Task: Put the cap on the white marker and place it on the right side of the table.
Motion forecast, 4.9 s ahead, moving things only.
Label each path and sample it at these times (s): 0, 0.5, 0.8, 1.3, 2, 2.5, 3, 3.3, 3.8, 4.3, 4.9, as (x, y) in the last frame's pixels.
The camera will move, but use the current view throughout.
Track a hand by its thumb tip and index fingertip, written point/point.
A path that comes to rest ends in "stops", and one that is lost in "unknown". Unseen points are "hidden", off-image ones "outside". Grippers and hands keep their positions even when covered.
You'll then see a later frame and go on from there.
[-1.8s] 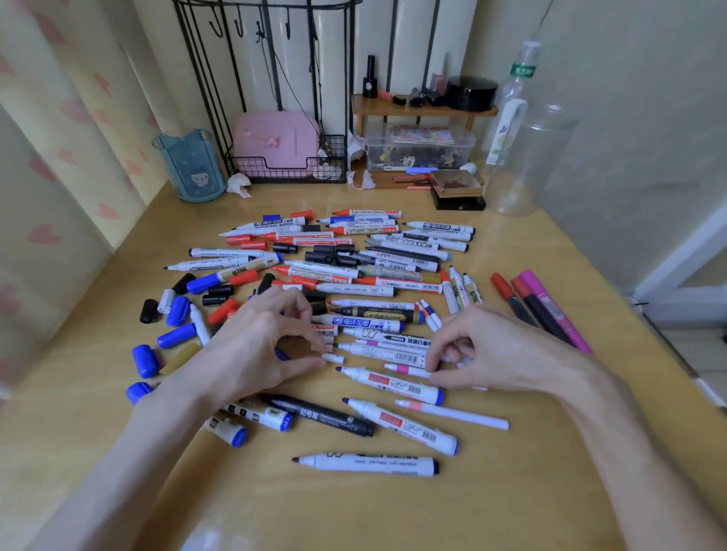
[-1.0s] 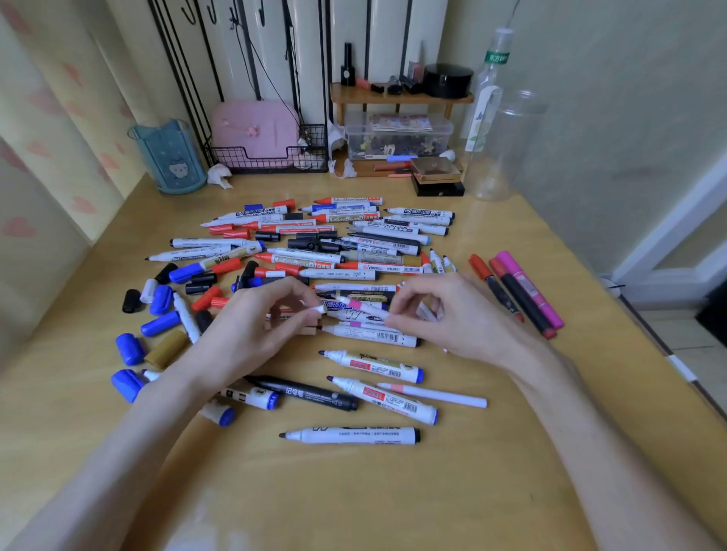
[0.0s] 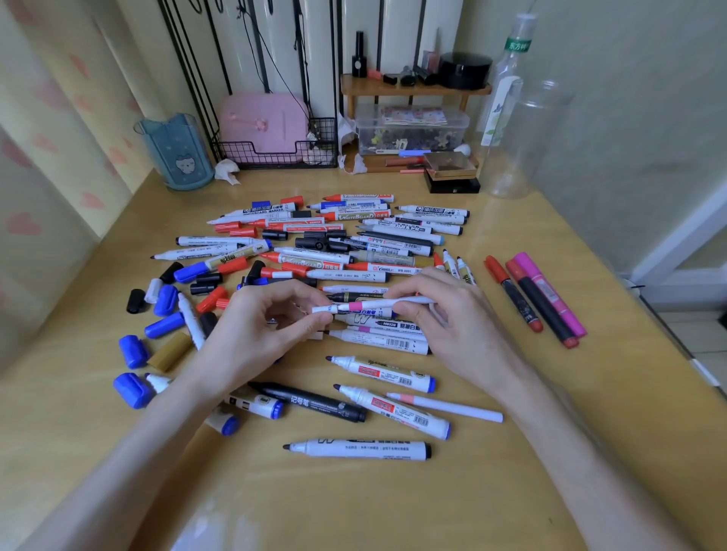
thin white marker with pink band: (384, 303) (375, 307) (378, 304) (482, 273) (504, 292) hidden hidden hidden hidden hidden hidden
small white cap of pink marker: (324, 309) (327, 309) (330, 306) (461, 250) (486, 269) hidden hidden hidden hidden hidden hidden
thick white marker with light blue end: (398, 228) (398, 228) (398, 228) (398, 228) (398, 228) (398, 228) (391, 225) (389, 225) (386, 227) (365, 221) (368, 267)
wide white marker cap: hidden hidden hidden hidden hidden hidden (236, 320) (236, 320) (236, 320) (238, 320) (252, 303)
left hand: (327, 318)/(328, 310) (333, 317)/(333, 306) (336, 313)/(337, 305) (333, 310)/(333, 284) (312, 297)/(319, 278) (264, 276)/(273, 264) (239, 271)/(246, 257) (231, 271)/(240, 256) (179, 265)/(196, 255) (237, 326)/(231, 318) (250, 306)/(246, 313)
right hand: (401, 304)/(391, 300) (400, 304)/(386, 303) (396, 306)/(388, 302) (485, 275)/(493, 285) (501, 287)/(504, 282) (398, 236)/(400, 225) (392, 225)/(391, 225) (390, 223)/(391, 225) (391, 232)/(395, 234) (366, 225)/(360, 219) (377, 268)/(356, 263)

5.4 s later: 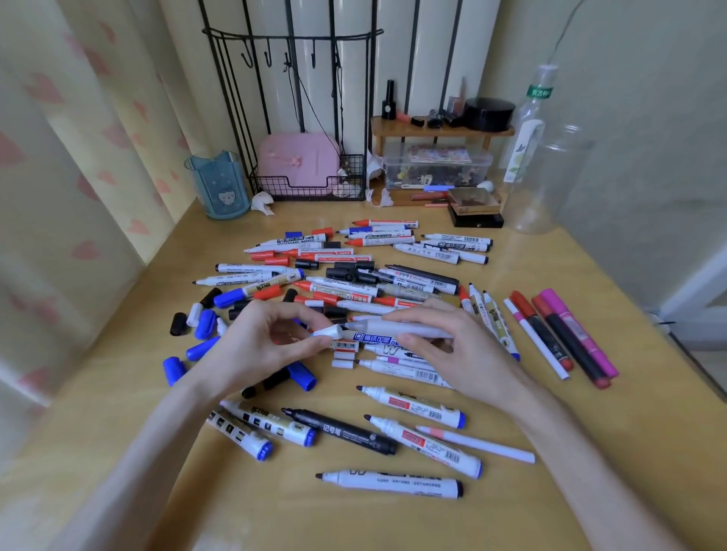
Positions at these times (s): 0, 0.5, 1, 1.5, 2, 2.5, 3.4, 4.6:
thick white marker with light blue end: (400, 329) (387, 337) (388, 328) (387, 330) (405, 328) (550, 324) hidden (530, 328)
wide white marker cap: (327, 333) (338, 338) (350, 330) (348, 331) (361, 317) (526, 294) hidden (514, 307)
left hand: (328, 343)/(331, 334) (341, 344)/(346, 331) (354, 333)/(356, 319) (352, 335)/(356, 324) (361, 326)/(365, 299) (361, 323)/(382, 305) (347, 318)/(371, 304) (338, 367)/(341, 359)
right hand: (403, 335)/(385, 315) (392, 342)/(376, 318) (405, 335)/(392, 311) (401, 338)/(387, 318) (399, 335)/(401, 320) (531, 314)/(550, 330) (492, 329)/(500, 332) (465, 383)/(480, 378)

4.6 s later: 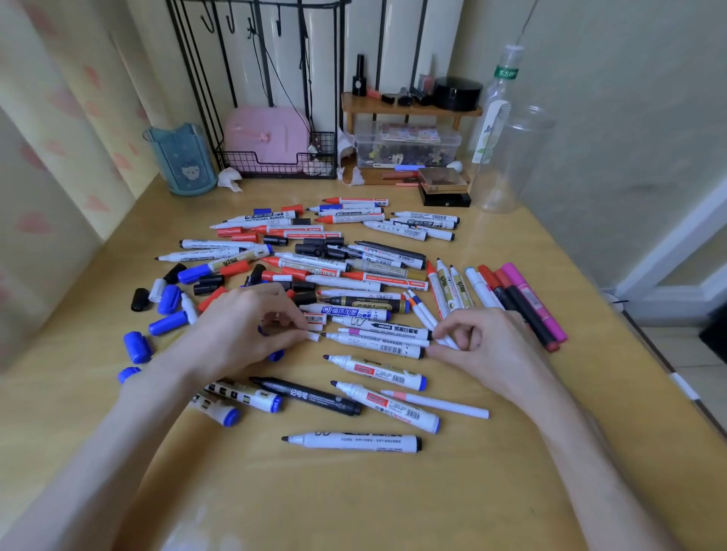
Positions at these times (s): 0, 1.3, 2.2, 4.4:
thin white marker with purple band: (385, 337) (386, 318) (382, 315) (373, 313)
small white cap of purple marker: (310, 336) (305, 304) (321, 314) (330, 311)
left hand: (305, 337)/(308, 329) (308, 312)/(312, 292) (321, 324)/(320, 317) (338, 316)/(340, 311)
right hand: (427, 349)/(441, 344) (429, 329)/(430, 326) (428, 320)/(425, 317) (412, 321)/(404, 311)

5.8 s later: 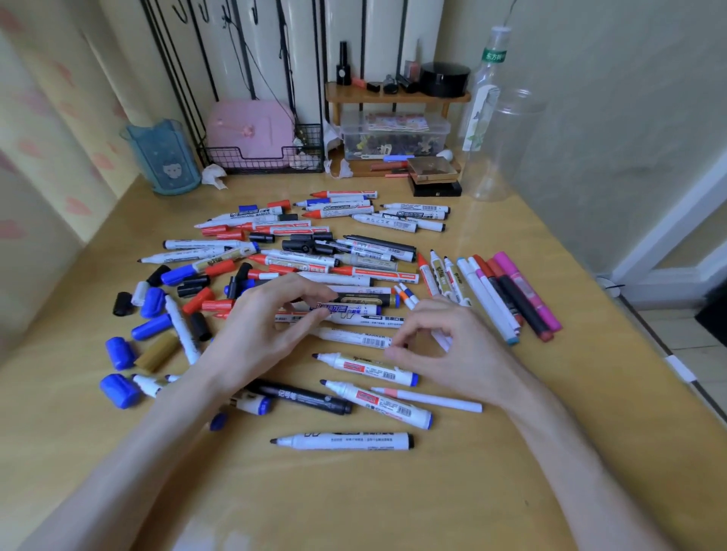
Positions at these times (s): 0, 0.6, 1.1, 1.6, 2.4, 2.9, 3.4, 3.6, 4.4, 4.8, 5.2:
thin white marker with salmon band: (427, 399) (423, 379) (420, 363) (396, 320) (395, 314) (377, 315) (368, 317) (369, 315) (372, 314) (470, 287) (472, 299)
small white cap of salmon marker: hidden hidden (301, 328) (303, 326) (286, 305) (311, 313) (316, 314) (321, 312) (327, 308) (448, 264) hidden

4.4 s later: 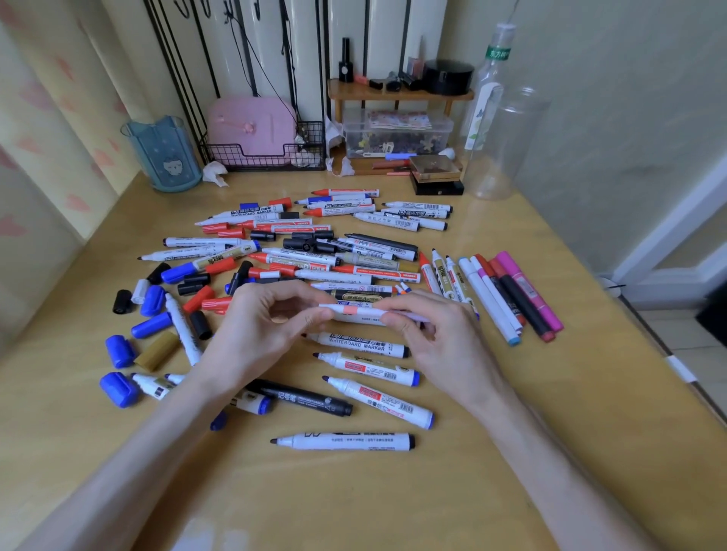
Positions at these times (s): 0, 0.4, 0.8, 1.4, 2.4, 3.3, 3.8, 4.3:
thin white marker with salmon band: (375, 314) (474, 286) (476, 300) stops
small white cap of salmon marker: (329, 307) (451, 263) hidden hidden hidden hidden hidden hidden
thin white marker with orange band: (427, 311) (427, 311) (427, 311) (425, 306) (413, 300) (278, 251) (326, 238) (338, 256)
left hand: (328, 312)/(332, 304) (334, 312)/(336, 278) (317, 300)/(323, 275) (222, 250)/(231, 236) (212, 249)/(222, 235) (150, 250)/(165, 239) (273, 263)/(275, 259) (275, 282)/(269, 272)
right hand: (387, 318)/(378, 309) (470, 282)/(469, 284) (461, 294)/(460, 291) (432, 337)/(436, 330) (427, 325)/(436, 322) (347, 257)/(330, 249) (379, 252)/(365, 242) (390, 265)/(371, 259)

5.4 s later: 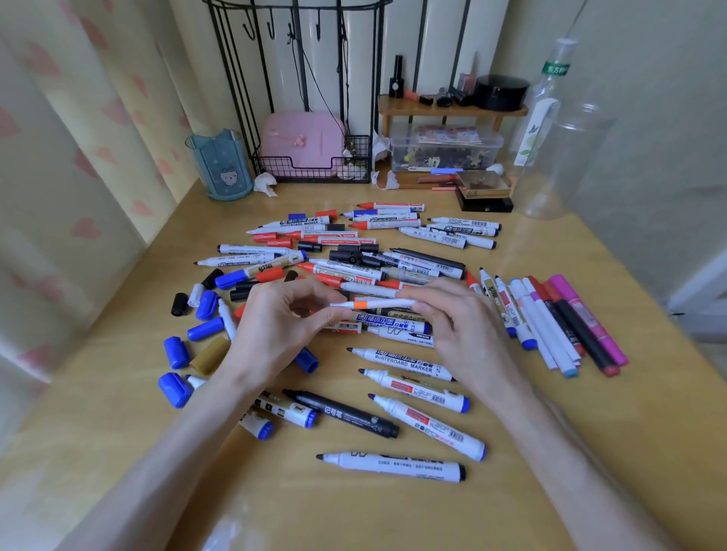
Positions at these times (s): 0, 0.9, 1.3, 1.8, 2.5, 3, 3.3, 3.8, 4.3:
thin white marker with orange band: (386, 303) (386, 306) (436, 307) (543, 310) hidden hidden hidden hidden (535, 323)
small white cap of orange marker: (341, 304) (344, 306) (396, 290) (523, 276) hidden hidden hidden hidden (515, 285)
thin white marker with blue band: (471, 339) (471, 339) (471, 339) (471, 339) (479, 340) (460, 318) (456, 317) (456, 304) (422, 302)
small white cap of blue marker: hidden hidden hidden hidden hidden hidden hidden (327, 273) (359, 301)
left hand: (349, 311)/(345, 303) (351, 311)/(346, 305) (403, 300)/(399, 277) (401, 299)/(403, 274) (290, 262)/(304, 251) (313, 305)/(309, 299) (308, 305)/(301, 300) (325, 274)/(326, 281) (363, 308)/(364, 305)
right hand: (433, 306)/(405, 290) (440, 316)/(406, 291) (419, 306)/(423, 304) (528, 293)/(536, 299) (464, 324)/(479, 327) (448, 306)/(459, 313) (446, 305)/(454, 313) (447, 293)/(453, 299) (428, 303)/(423, 300)

